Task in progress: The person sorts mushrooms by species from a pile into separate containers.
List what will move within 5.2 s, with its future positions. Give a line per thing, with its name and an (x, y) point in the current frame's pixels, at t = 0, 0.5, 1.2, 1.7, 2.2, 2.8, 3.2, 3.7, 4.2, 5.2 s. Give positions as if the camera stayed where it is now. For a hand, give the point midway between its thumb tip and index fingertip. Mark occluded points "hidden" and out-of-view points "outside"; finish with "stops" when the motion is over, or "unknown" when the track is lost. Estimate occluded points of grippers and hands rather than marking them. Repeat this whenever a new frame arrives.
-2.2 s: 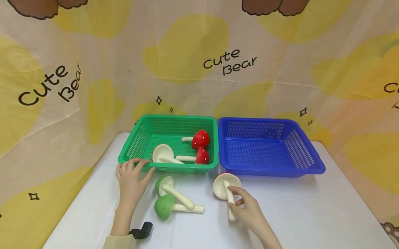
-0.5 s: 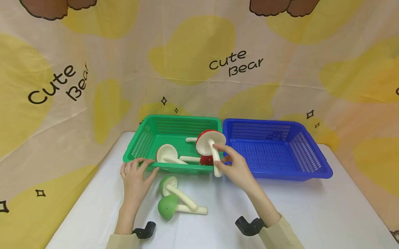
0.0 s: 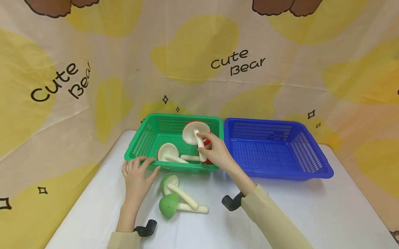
red-capped toy mushroom: (198, 137) (187, 140) (188, 144) stops
left hand: (155, 165) (154, 165) (155, 165) (154, 165) (154, 165) (169, 176) (187, 191) (189, 201) (187, 201) (189, 197)
right hand: (195, 142) (185, 145) (185, 149) (195, 151) (210, 153) (242, 156) (257, 164) (284, 169) (298, 173) (298, 175)

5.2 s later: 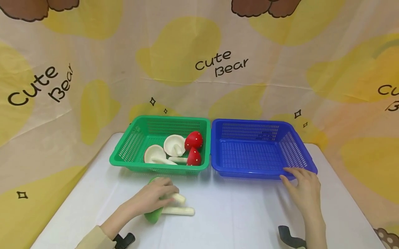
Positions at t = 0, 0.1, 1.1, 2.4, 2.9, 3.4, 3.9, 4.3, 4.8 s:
green-capped toy mushroom: (166, 191) (167, 190) (202, 183) (238, 147) (237, 142) (233, 146) (230, 153) stops
left hand: (174, 198) (176, 197) (211, 199) (244, 164) (241, 157) (237, 162) (236, 163) (239, 164) (241, 176)

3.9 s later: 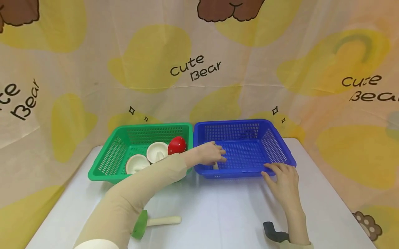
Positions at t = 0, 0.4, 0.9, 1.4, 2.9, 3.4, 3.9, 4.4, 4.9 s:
green-capped toy mushroom: (149, 222) (149, 222) (149, 222) (149, 222) (149, 222) (149, 222) (149, 221) (153, 213) (171, 196)
left hand: (219, 164) (220, 164) (221, 176) (212, 186) (147, 220) (143, 231) (142, 227) (146, 219) (163, 203)

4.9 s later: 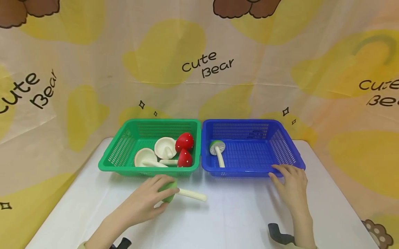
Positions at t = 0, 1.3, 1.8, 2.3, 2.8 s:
green-capped toy mushroom: (178, 192) (231, 151) (242, 152) (241, 157) (239, 157)
left hand: (171, 198) (224, 153) (236, 153) (238, 159) (239, 159)

